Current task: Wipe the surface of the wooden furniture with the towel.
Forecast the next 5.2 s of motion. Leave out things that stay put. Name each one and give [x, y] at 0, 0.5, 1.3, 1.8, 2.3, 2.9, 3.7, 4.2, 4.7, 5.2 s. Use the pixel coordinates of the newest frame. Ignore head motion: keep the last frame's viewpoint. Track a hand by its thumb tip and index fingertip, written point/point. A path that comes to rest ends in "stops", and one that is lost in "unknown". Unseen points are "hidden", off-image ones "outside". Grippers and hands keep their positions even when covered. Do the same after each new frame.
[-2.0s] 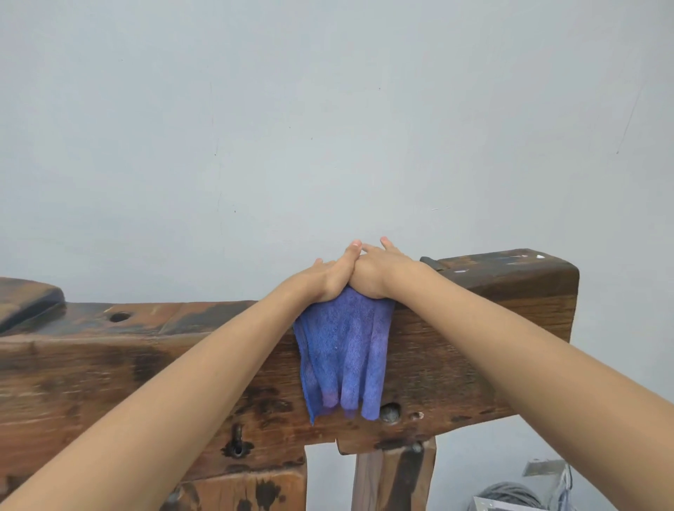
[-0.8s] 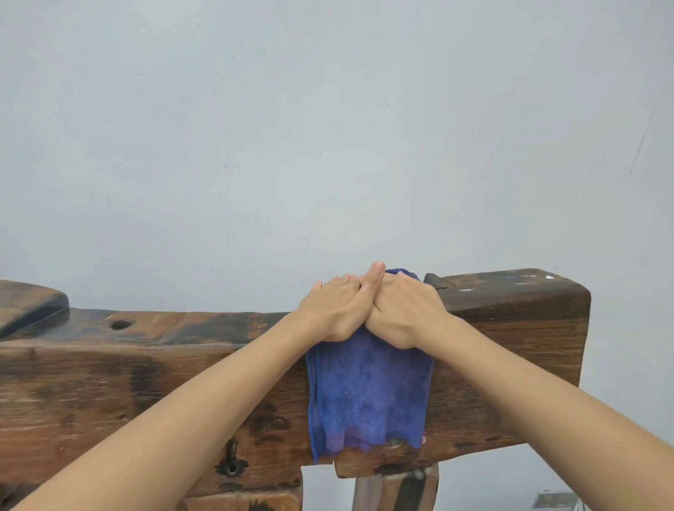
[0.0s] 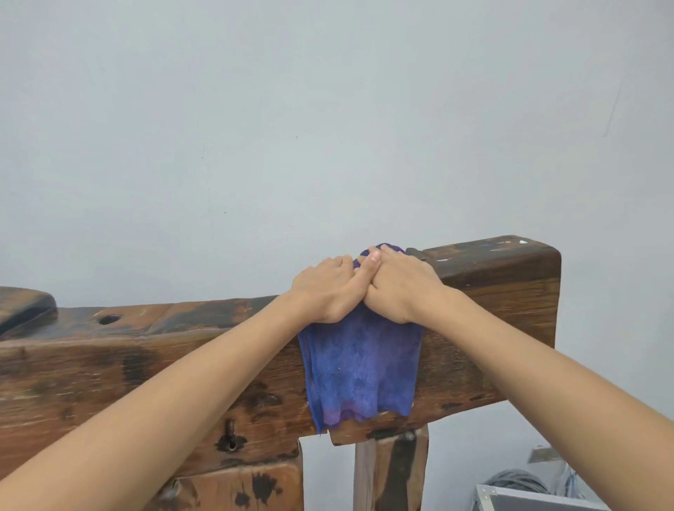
blue-purple towel: [361, 356] [377, 335] [388, 342] [401, 335] [423, 331] [426, 335] [435, 316] [430, 340] [455, 323] [467, 311]
left hand: [371, 253]/[355, 277] [384, 230]/[376, 248] [416, 237]/[408, 255] [410, 239]/[408, 251] [441, 228]/[432, 245] [445, 236]/[440, 244] [448, 225]/[437, 243] [457, 248]/[452, 254] [473, 227]/[470, 243] [480, 210]/[467, 231]
right hand: [361, 272]/[359, 272] [365, 252]/[358, 260] [393, 256]/[385, 258] [406, 255]/[394, 255] [425, 247]/[408, 247] [446, 248]/[432, 243] [448, 238]/[440, 240] [473, 270]/[478, 248] [475, 242]/[462, 241] [490, 235]/[487, 231]

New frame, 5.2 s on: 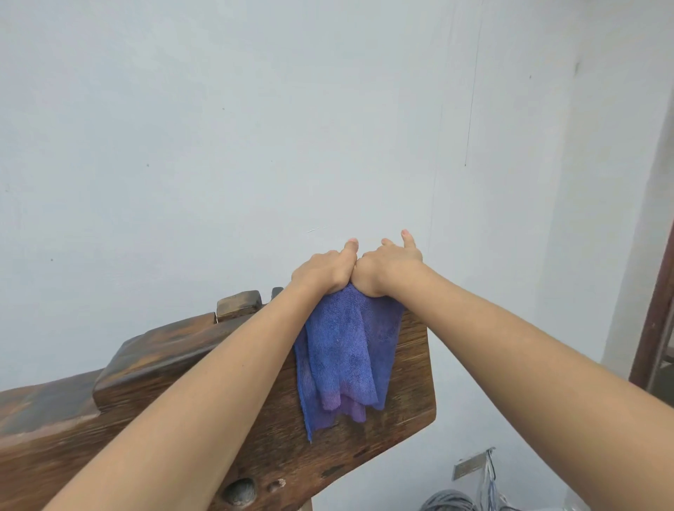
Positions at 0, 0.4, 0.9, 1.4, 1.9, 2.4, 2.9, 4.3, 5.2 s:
blue-purple towel: [345, 350] [333, 360] [301, 388] [293, 387] [323, 355] [335, 347] [322, 375] [103, 497] outside
left hand: [348, 240]/[343, 261] [358, 249]/[363, 270] [323, 259]/[336, 277] [324, 270]/[333, 275] [334, 253]/[338, 276] [368, 257]/[377, 271] [376, 270]/[370, 268] [69, 361]/[128, 357] outside
right hand: [356, 266]/[361, 261] [361, 269]/[368, 277] [354, 291]/[378, 287] [311, 293]/[308, 291] [327, 268]/[339, 278] [372, 266]/[372, 267] [344, 277]/[343, 273] [76, 383]/[92, 384] outside

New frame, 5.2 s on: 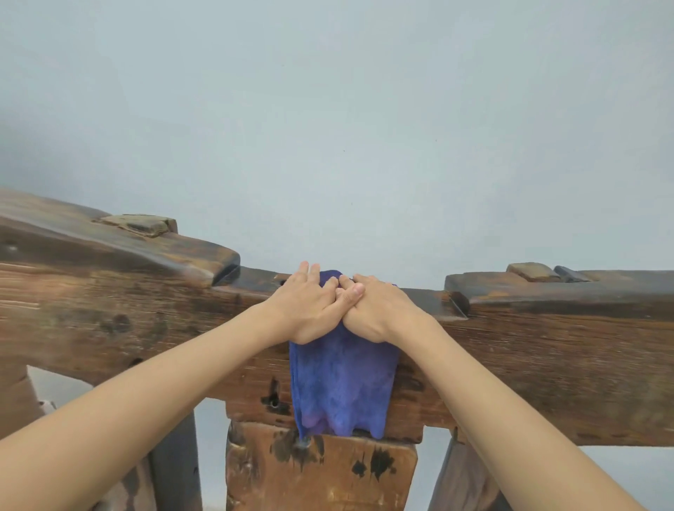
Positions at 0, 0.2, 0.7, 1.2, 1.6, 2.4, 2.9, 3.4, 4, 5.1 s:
blue-purple towel: [343, 369] [316, 366] [275, 358] [199, 341] [162, 326] [107, 303] [84, 299] [48, 286] [15, 281] [57, 313]
left hand: [351, 282]/[333, 276] [327, 280]/[312, 284] [292, 274]/[268, 286] [224, 246]/[217, 258] [163, 220]/[165, 241] [47, 219]/[57, 207] [68, 201]/[77, 214] [28, 176]/[56, 193] outside [95, 233]/[108, 192]
right hand: [342, 295]/[343, 290] [313, 291]/[314, 282] [281, 288]/[277, 279] [186, 271]/[186, 240] [130, 250]/[131, 216] [41, 263]/[88, 202] [18, 264]/[30, 216] outside outside [127, 262]/[151, 252]

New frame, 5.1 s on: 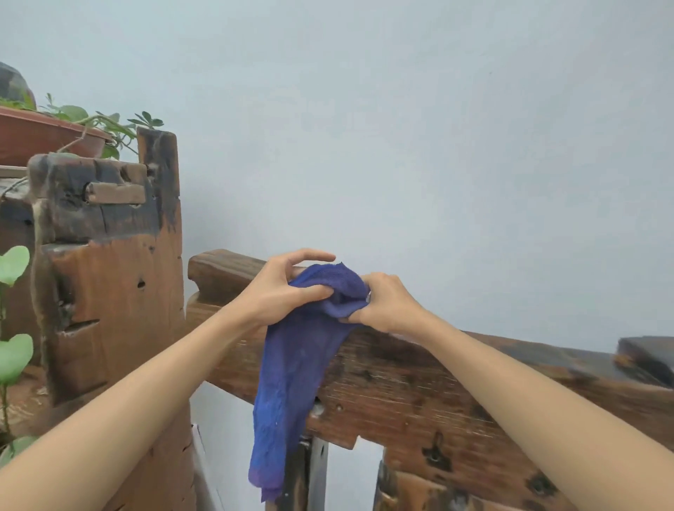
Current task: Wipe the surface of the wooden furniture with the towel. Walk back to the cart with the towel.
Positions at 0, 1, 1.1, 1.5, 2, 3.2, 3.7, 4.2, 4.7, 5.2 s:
blue-purple towel: [298, 353] outside outside outside hidden hidden hidden hidden hidden hidden
left hand: [330, 291]/[337, 260] [654, 385]/[617, 351] [666, 414]/[632, 371] outside unknown
right hand: [339, 314]/[353, 305] outside outside outside unknown

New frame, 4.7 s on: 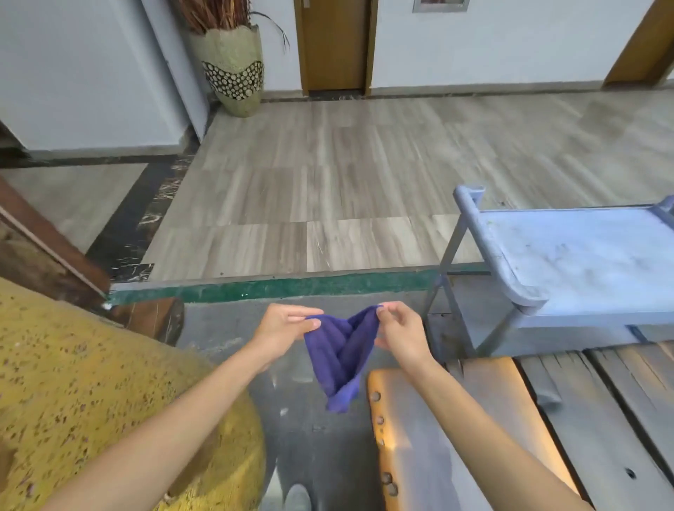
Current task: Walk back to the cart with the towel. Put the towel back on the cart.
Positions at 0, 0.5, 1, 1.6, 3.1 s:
blue-purple towel: [341, 355] [324, 237] [357, 184] [417, 145] [572, 174]
left hand: [315, 329]/[317, 316] [277, 215]/[280, 210] [321, 158]/[323, 157] [397, 121]/[401, 117] [652, 172]/[655, 171]
right hand: [382, 311]/[376, 314] [391, 219]/[387, 223] [416, 180]/[412, 180] [453, 154]/[455, 157] [541, 185]/[539, 181]

